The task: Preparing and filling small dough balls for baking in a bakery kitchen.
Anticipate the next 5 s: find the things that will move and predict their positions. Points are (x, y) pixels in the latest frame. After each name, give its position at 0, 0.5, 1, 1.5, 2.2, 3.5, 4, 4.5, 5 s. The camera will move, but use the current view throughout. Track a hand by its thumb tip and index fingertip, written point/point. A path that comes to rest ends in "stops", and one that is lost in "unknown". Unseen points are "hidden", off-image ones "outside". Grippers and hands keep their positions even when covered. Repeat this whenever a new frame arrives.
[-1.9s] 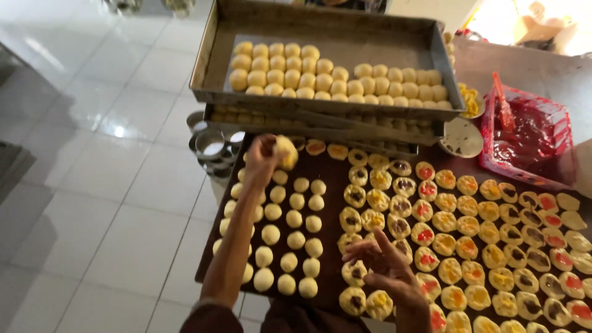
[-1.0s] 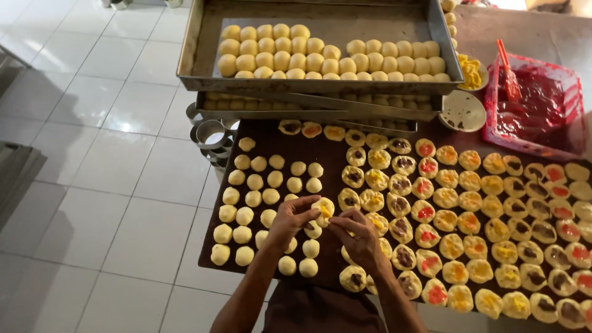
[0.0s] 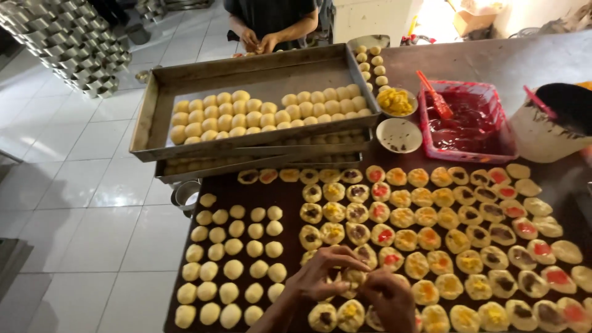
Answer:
dough piece with yellow filling: (352, 277) (396, 280) (378, 293) hidden hidden (220, 190) stops
dough piece with chocolate filling: (248, 176) (248, 176) (248, 176) (248, 176) (248, 176) (301, 222) (306, 247) (317, 256) (305, 246)
left hand: (349, 284)/(363, 262) (403, 294)/(408, 273) (384, 301)/(391, 281) (337, 263)/(344, 254) (261, 201)/(264, 203) (288, 239)/(282, 223) (304, 254)/(297, 236) (308, 274)/(315, 244) (306, 246)/(305, 234)
right hand: (362, 287)/(367, 282) (403, 290)/(411, 280) (387, 294)/(394, 281) (347, 275)/(345, 267) (334, 264)/(336, 254) (335, 257)/(330, 245) (320, 265)/(318, 245) (323, 259)/(325, 243) (316, 260)/(313, 244)

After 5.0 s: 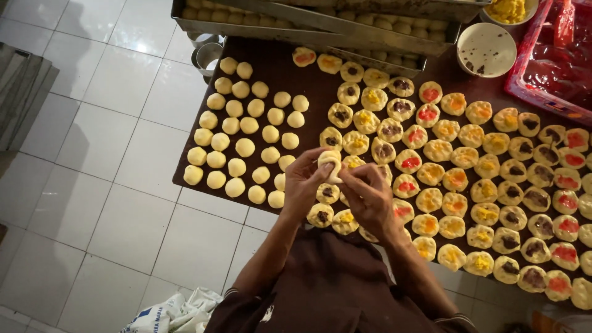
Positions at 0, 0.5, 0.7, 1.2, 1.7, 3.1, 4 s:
dough piece with chocolate filling: (329, 164) (337, 178) (347, 186) (320, 184) (321, 177) (252, 78) (252, 78)
dough piece with red filling: (303, 56) (303, 56) (303, 56) (303, 56) (303, 56) (293, 55) (333, 150)
left hand: (331, 165)/(333, 151) (345, 180)/(353, 168) (344, 180)/(361, 173) (314, 191)/(331, 149) (330, 197)/(332, 143) (305, 89)/(308, 80) (320, 155)/(325, 132)
right hand: (339, 183)/(341, 167) (344, 201)/(346, 180) (347, 198)/(354, 189) (331, 199)/(329, 188) (346, 178)/(347, 167) (387, 209)/(396, 190) (337, 177)/(355, 150)

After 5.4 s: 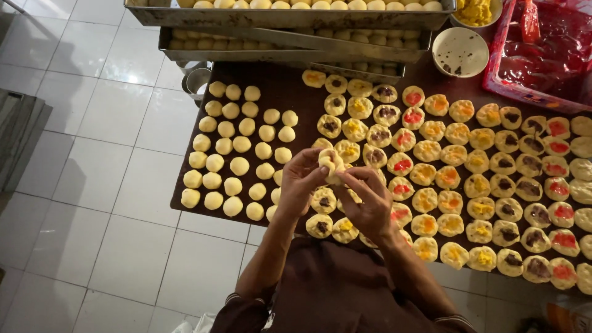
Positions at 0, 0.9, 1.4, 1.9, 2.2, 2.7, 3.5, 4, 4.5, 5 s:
dough piece with red filling: (330, 163) (336, 175) (333, 166) (330, 157) (305, 130) (273, 96) stops
dough piece with orange filling: (314, 79) (314, 79) (314, 79) (314, 79) (314, 79) (314, 79) (342, 152) (320, 166) (328, 181) (335, 178)
left hand: (327, 168)/(328, 153) (325, 171)/(330, 163) (318, 167)/(332, 154) (337, 165)/(337, 145) (296, 104)/(284, 80) (302, 79)/(295, 72) (325, 163)/(325, 151) (323, 170)/(321, 151) (330, 185)/(323, 156) (331, 179)/(334, 166)
right hand: (333, 190)/(338, 176) (337, 184)/(342, 177) (324, 180)/(326, 169) (354, 160)/(354, 143) (389, 170)/(392, 154) (413, 181)/(417, 174) (343, 170)/(348, 148) (336, 178)/(335, 168) (343, 185)/(345, 176) (341, 187)/(345, 171)

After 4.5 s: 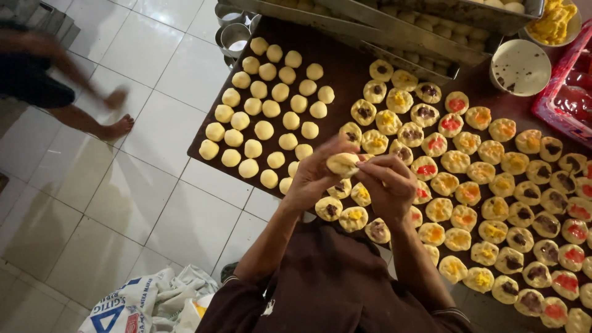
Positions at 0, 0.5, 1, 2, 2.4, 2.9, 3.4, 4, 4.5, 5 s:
dough piece with orange filling: (343, 164) (352, 162) (345, 155) (350, 161) (298, 138) (280, 148) (326, 78) (318, 68) stops
dough piece with chocolate filling: (328, 209) (328, 209) (328, 209) (328, 209) (328, 209) (328, 209) (328, 209) (328, 209) (322, 201) (299, 203)
left hand: (343, 169)/(345, 139) (343, 165)/(351, 152) (346, 161)/(348, 147) (338, 163)/(345, 150) (281, 118)/(297, 110) (254, 126)/(272, 113) (217, 160)/(213, 146) (298, 201)/(298, 191) (326, 205)/(317, 192) (294, 203)/(295, 196)
right hand: (355, 173)/(361, 164) (353, 174)/(362, 160) (347, 174)/(354, 160) (344, 169)/(348, 164) (315, 157)/(314, 143) (272, 150)/(266, 125) (309, 79)/(311, 69) (362, 137)/(368, 118) (424, 202)/(428, 188) (368, 209)/(368, 199)

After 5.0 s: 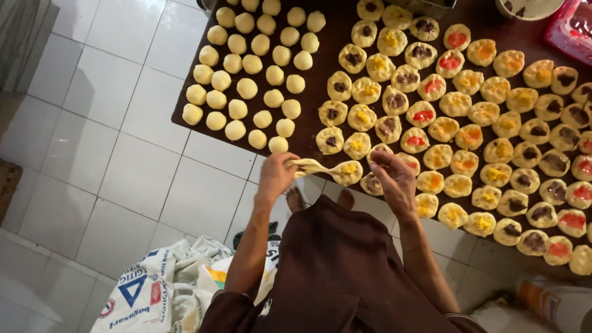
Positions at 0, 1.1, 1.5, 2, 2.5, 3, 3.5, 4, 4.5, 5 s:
dough piece with chocolate filling: (303, 166) (303, 155) (315, 155) (317, 160) (314, 160) (311, 161) (288, 161) (302, 161) (299, 166) (308, 164)
left hand: (297, 166)/(298, 160) (297, 155)/(296, 145) (305, 153)/(309, 144) (314, 167)/(319, 151) (310, 171)/(319, 164) (308, 168)/(314, 150) (279, 148)/(294, 150) (297, 190)/(286, 146) (308, 170)/(294, 138) (316, 161)/(315, 132)
right hand: (374, 165)/(374, 154) (309, 170)/(324, 149) (314, 170)/(321, 146) (327, 164)/(326, 162) (318, 172)/(320, 166) (314, 168)/(315, 161) (333, 162)/(334, 145) (305, 167)/(310, 147) (335, 203)/(340, 203) (339, 176)/(348, 178)

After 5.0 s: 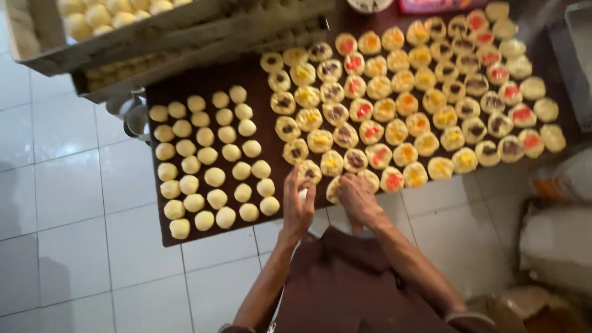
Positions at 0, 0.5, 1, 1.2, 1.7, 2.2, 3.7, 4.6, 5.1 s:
dough piece with chocolate filling: (304, 191) (302, 174) stops
dough piece with yellow filling: (336, 190) (331, 190) (336, 193) (359, 189) (452, 143) (454, 81) (365, 121) (275, 146) (365, 134)
left hand: (311, 184)/(296, 161) (294, 176)/(293, 163) (299, 169)/(302, 158) (313, 161)/(320, 152) (391, 145)/(385, 140) (398, 122)/(393, 107) (344, 143)/(338, 123) (276, 129)/(286, 114) (355, 124)/(357, 119)
right hand: (335, 186)/(343, 184) (337, 185)/(334, 174) (337, 186)/(333, 184) (349, 183)/(347, 179) (420, 148)/(418, 144) (427, 107)/(417, 91) (356, 135)/(351, 131) (290, 163)/(291, 135) (357, 137)/(350, 120)

